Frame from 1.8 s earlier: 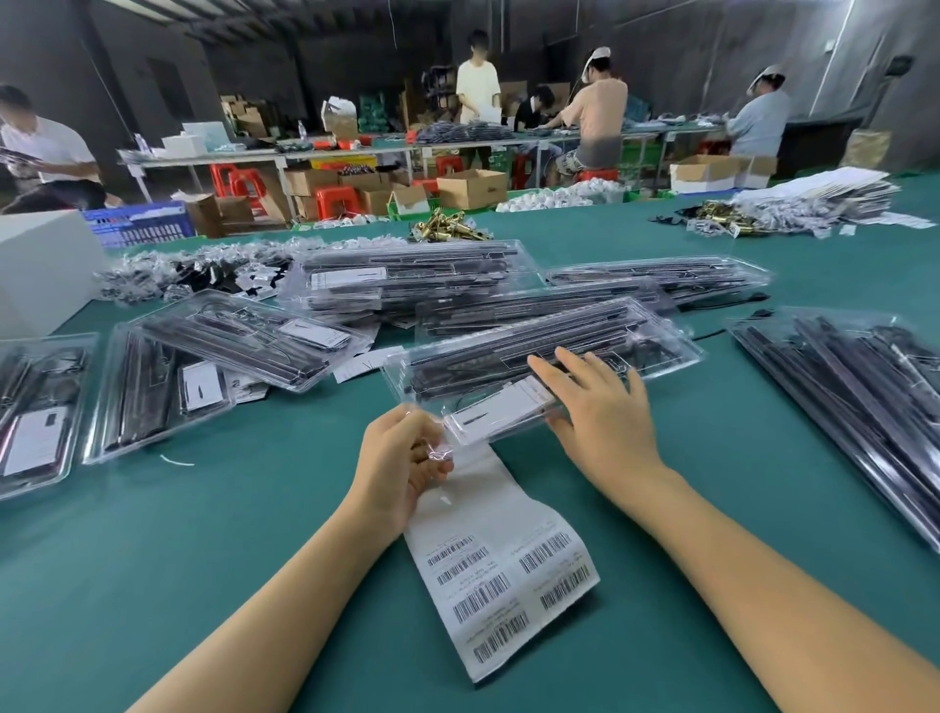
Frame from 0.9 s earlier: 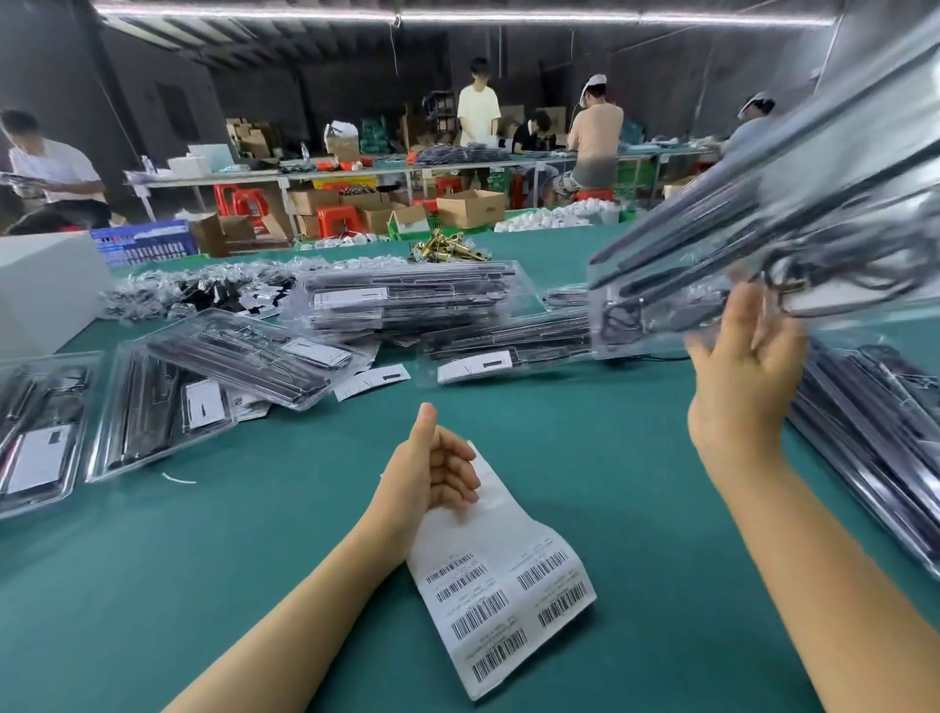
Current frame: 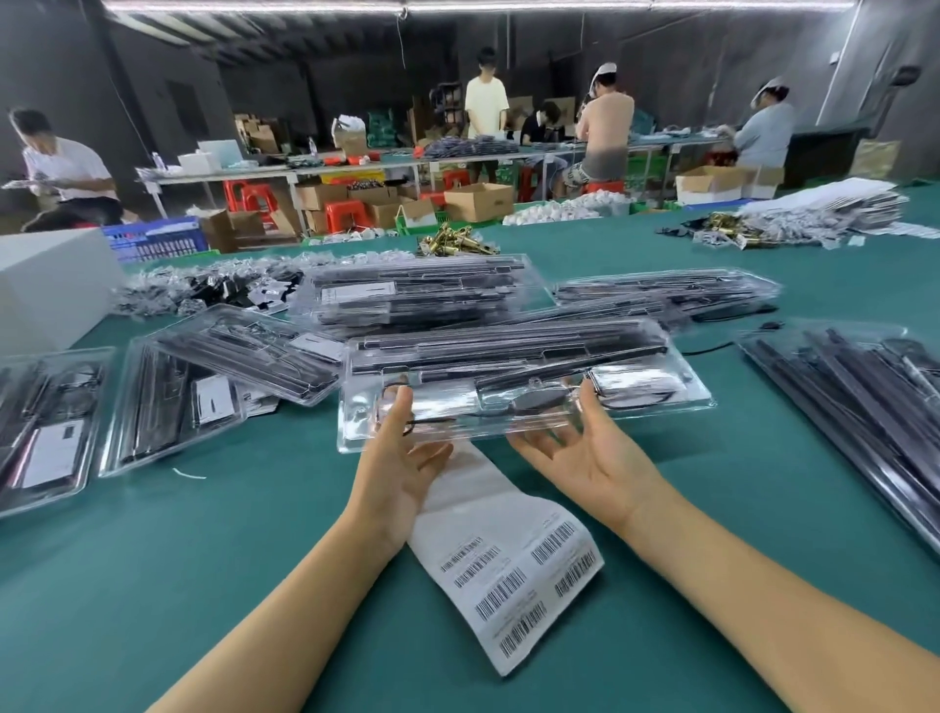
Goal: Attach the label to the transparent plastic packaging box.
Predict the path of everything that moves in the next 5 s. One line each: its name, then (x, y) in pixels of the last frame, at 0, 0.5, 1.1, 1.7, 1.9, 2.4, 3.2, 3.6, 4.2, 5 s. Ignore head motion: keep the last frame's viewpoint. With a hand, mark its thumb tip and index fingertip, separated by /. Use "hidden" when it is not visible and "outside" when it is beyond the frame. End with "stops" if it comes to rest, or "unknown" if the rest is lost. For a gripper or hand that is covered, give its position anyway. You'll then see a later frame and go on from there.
clear plastic package with black parts and white card: (517, 382) (491, 385) (497, 387) (512, 427) stops
white barcode label sheet: (499, 551) (499, 551) (512, 528) (566, 456) (566, 460) (522, 453) (509, 494) (511, 505) (514, 501) (531, 484)
small barcode sticker: (460, 551) (460, 551) (483, 515) (489, 465) (491, 450) (496, 416) (492, 454) (496, 454) (507, 454) (561, 360)
left hand: (418, 392)/(428, 397) (401, 400)/(410, 406) (400, 398)/(433, 424) (436, 464)/(450, 474) (453, 398)/(477, 453) (496, 498)/(502, 442) (486, 463)/(490, 459) (488, 462)/(515, 456) (488, 468)/(503, 460) (481, 474)/(501, 435)
right hand: (574, 380)/(535, 387) (499, 434)/(527, 455) (529, 475)/(514, 460) (590, 380)/(594, 378) (604, 384)/(604, 380) (569, 391)/(582, 363) (496, 448)/(493, 439) (496, 450)/(500, 449) (505, 438)/(502, 444) (571, 373)/(569, 371)

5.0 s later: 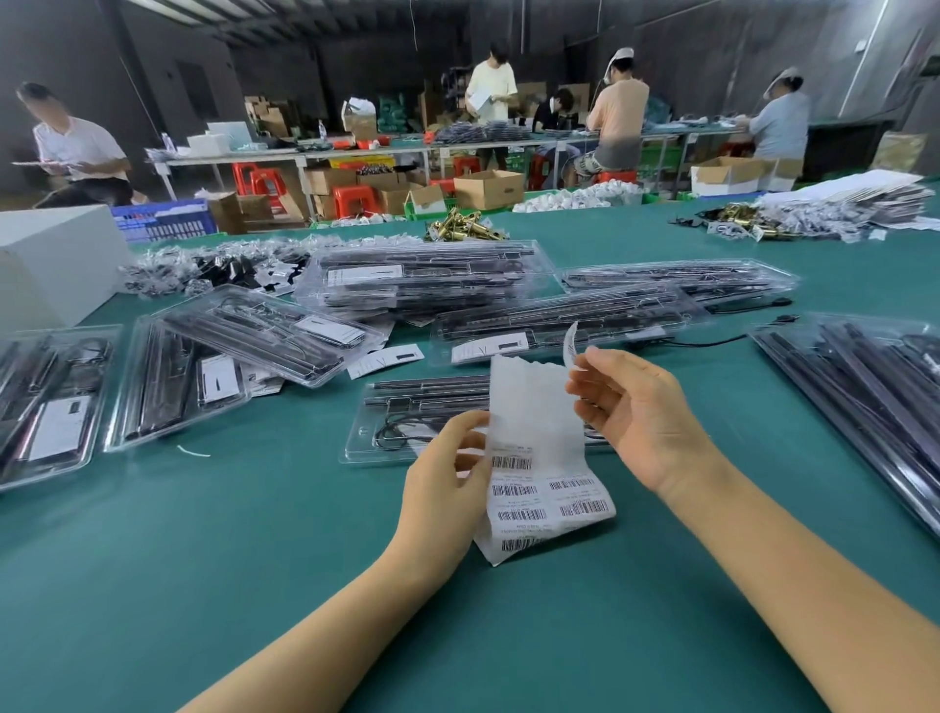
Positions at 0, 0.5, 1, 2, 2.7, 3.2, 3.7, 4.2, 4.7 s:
white barcode label sheet: (536, 470) (578, 500) (520, 512) (495, 525) stops
small barcode sticker: (570, 345) (613, 316) (455, 379) (430, 407) (425, 407) (427, 415) (430, 427) (429, 421) (428, 415)
left hand: (485, 460)/(506, 421) (550, 514)/(577, 517) (532, 494)/(554, 506) (414, 403)/(411, 395) (400, 402)/(405, 399) (405, 408)/(414, 405) (400, 417)/(414, 406) (427, 444)/(417, 397) (401, 436)/(376, 408)
right hand: (580, 360)/(578, 358) (616, 319)/(628, 311) (471, 371)/(462, 364) (453, 397)/(440, 385) (446, 395)/(448, 395) (452, 401)/(454, 400) (448, 409)/(452, 395) (434, 440)/(424, 397) (430, 443)/(476, 386)

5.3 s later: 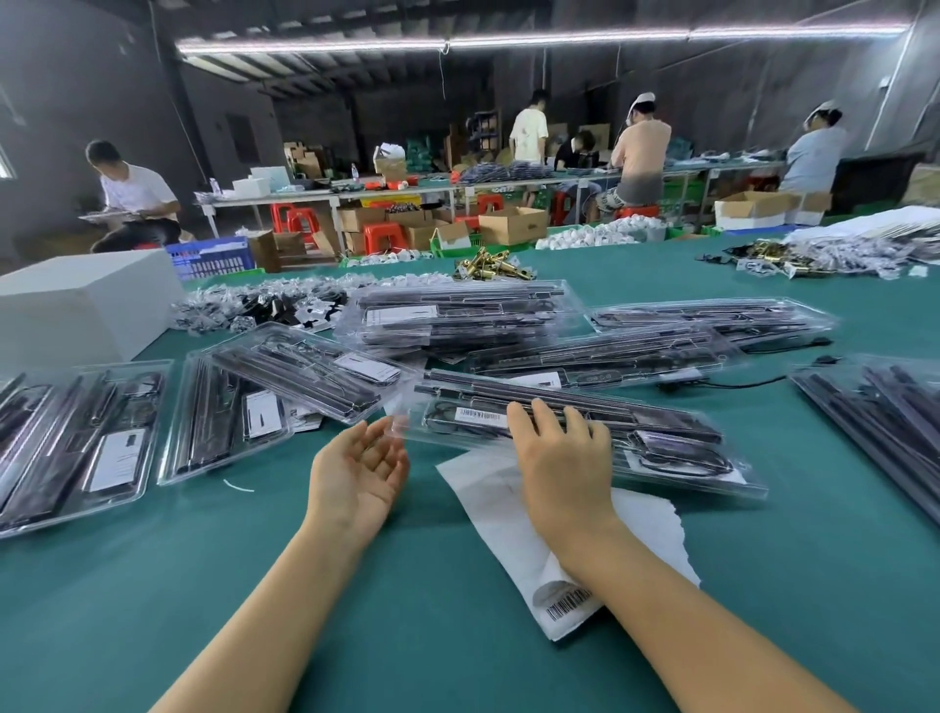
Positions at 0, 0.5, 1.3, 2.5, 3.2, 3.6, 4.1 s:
clear plastic package with black parts and white card: (573, 429) (623, 218) (563, 398) (575, 328) (556, 271) (463, 290) (449, 291)
left hand: (376, 429)/(391, 427) (419, 438)/(431, 440) (454, 447)/(444, 431) (441, 315)/(451, 327) (441, 310)/(451, 310) (374, 279)/(382, 290) (351, 304)/(326, 316)
right hand: (551, 467)/(525, 413) (657, 309)/(681, 277) (622, 387)/(600, 396) (558, 404)/(543, 438) (550, 419)/(541, 446) stops

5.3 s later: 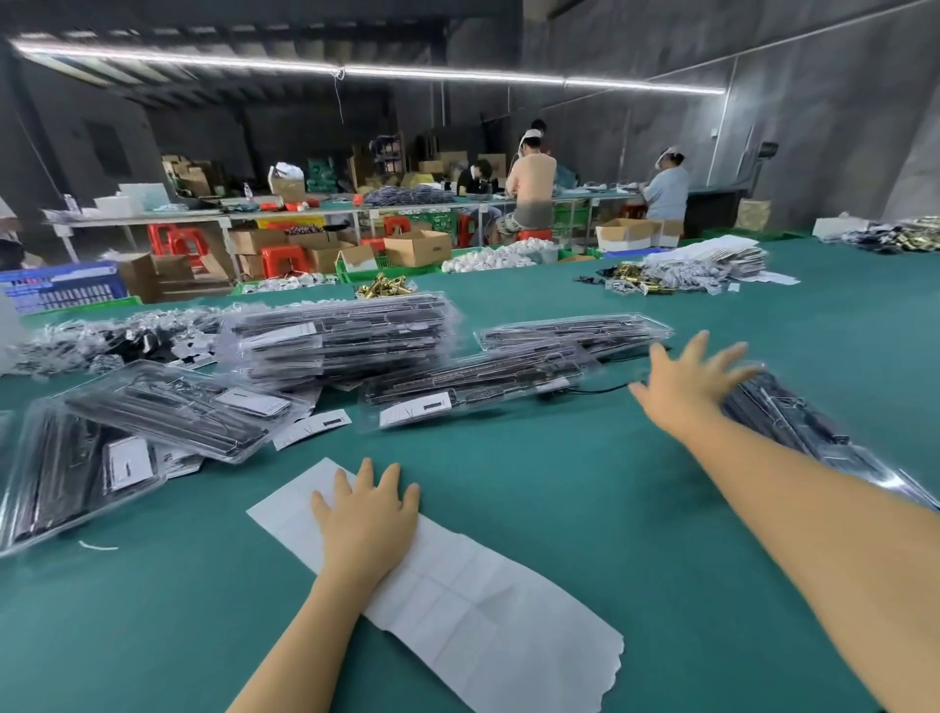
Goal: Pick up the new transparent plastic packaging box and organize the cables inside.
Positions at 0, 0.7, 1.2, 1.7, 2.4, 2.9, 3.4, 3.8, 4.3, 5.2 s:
white barcode label sheet: (448, 588) (411, 577) stops
clear plastic package with black rods: (808, 434) (781, 467) (794, 413) (715, 281) (430, 444) (412, 455) (398, 467) (408, 396) (453, 372) (467, 335)
black USB cable: hidden (902, 524) (908, 480) (916, 410) (712, 487) (681, 487) (711, 535) (703, 544) (697, 563) (551, 546)
left hand: (409, 482)/(398, 466) (408, 481)/(398, 466) (408, 481)/(398, 473) (407, 481)/(398, 474) (296, 435)/(347, 461) (329, 447)/(327, 454) (292, 431)/(327, 432) (346, 430)/(380, 435) (421, 467)/(437, 461) (487, 482)/(495, 502)
right hand: (627, 382)/(666, 352) (664, 447)/(682, 414) (708, 385)/(708, 377) (625, 276)/(612, 258) (434, 487)/(406, 452) (378, 475)/(406, 472) (463, 439)/(497, 465) (481, 402)/(481, 434) (499, 414)/(488, 432) (497, 384)/(493, 397)

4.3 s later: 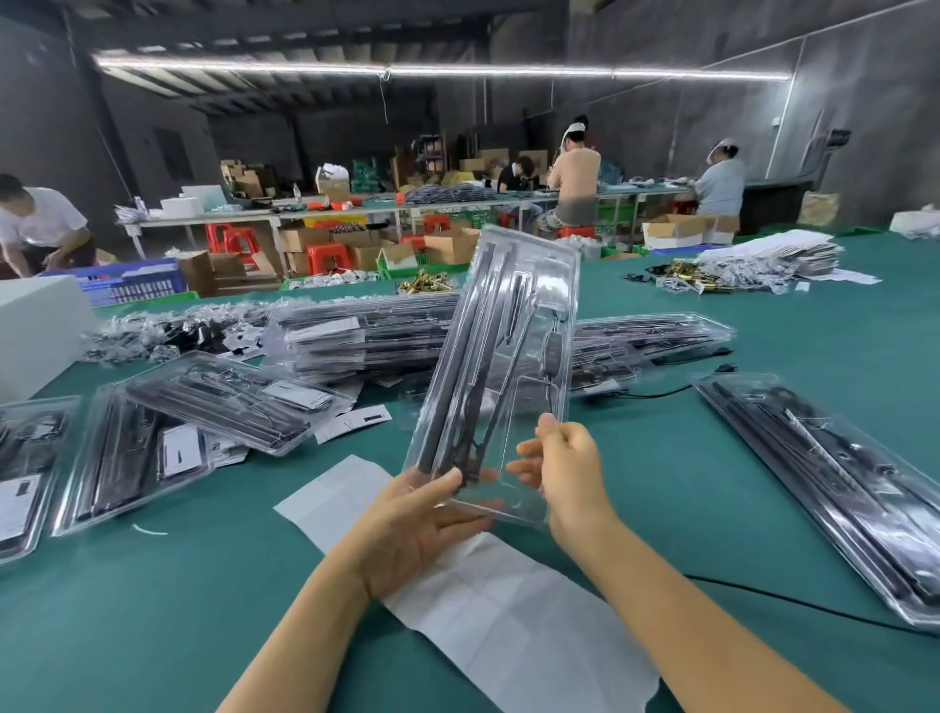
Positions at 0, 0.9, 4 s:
clear plastic package with black rods: (499, 370) (516, 332) (521, 389)
black USB cable: (778, 598) (604, 564) (306, 524)
left hand: (464, 470)/(480, 463) (533, 490)/(543, 512) (440, 493)/(452, 487)
right hand: (547, 417)/(535, 435) (546, 385)/(542, 398) (485, 436)/(453, 418)

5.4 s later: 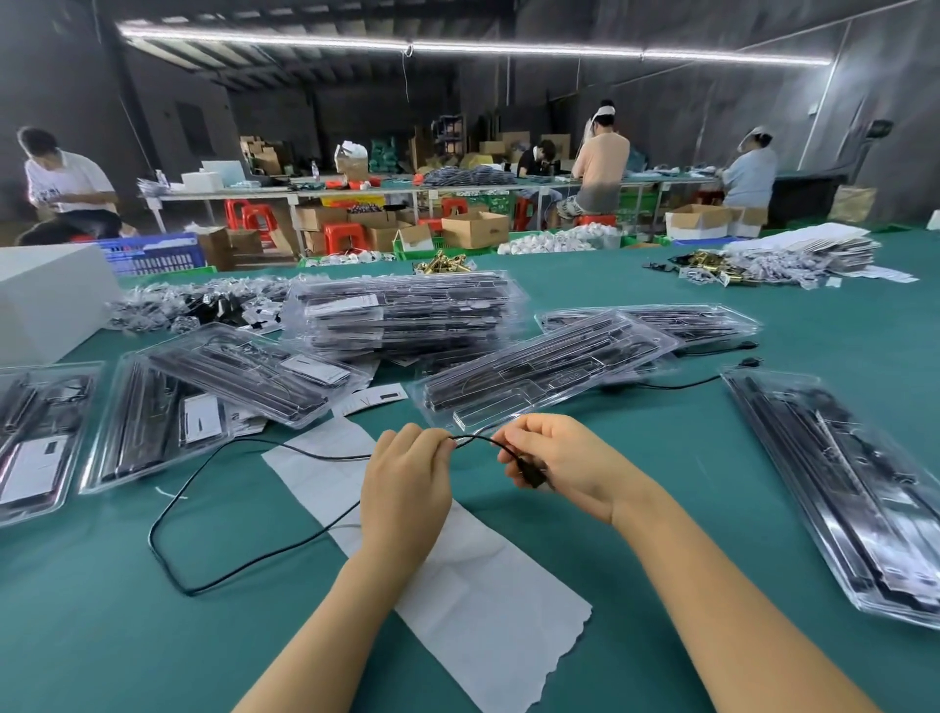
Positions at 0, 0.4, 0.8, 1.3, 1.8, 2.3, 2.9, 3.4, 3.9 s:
black USB cable: (235, 570) (234, 562) (233, 593) (244, 603) (253, 603) (257, 599) (239, 561) (319, 470) (374, 392)
left hand: (442, 446)/(446, 453) (431, 432)/(434, 439) (446, 420)/(457, 427) (457, 444)/(465, 417) (479, 449)/(493, 420) (474, 457)/(497, 431) (473, 466)/(486, 464) (442, 452)/(420, 447) (480, 461)/(469, 440)
right hand: (500, 434)/(490, 446) (520, 441)/(508, 453) (492, 448)/(488, 455) (480, 435)/(476, 437) (488, 425)/(488, 426) (484, 431)/(479, 432) (526, 408)/(518, 417) (490, 435)/(486, 444) (479, 459)/(472, 470)

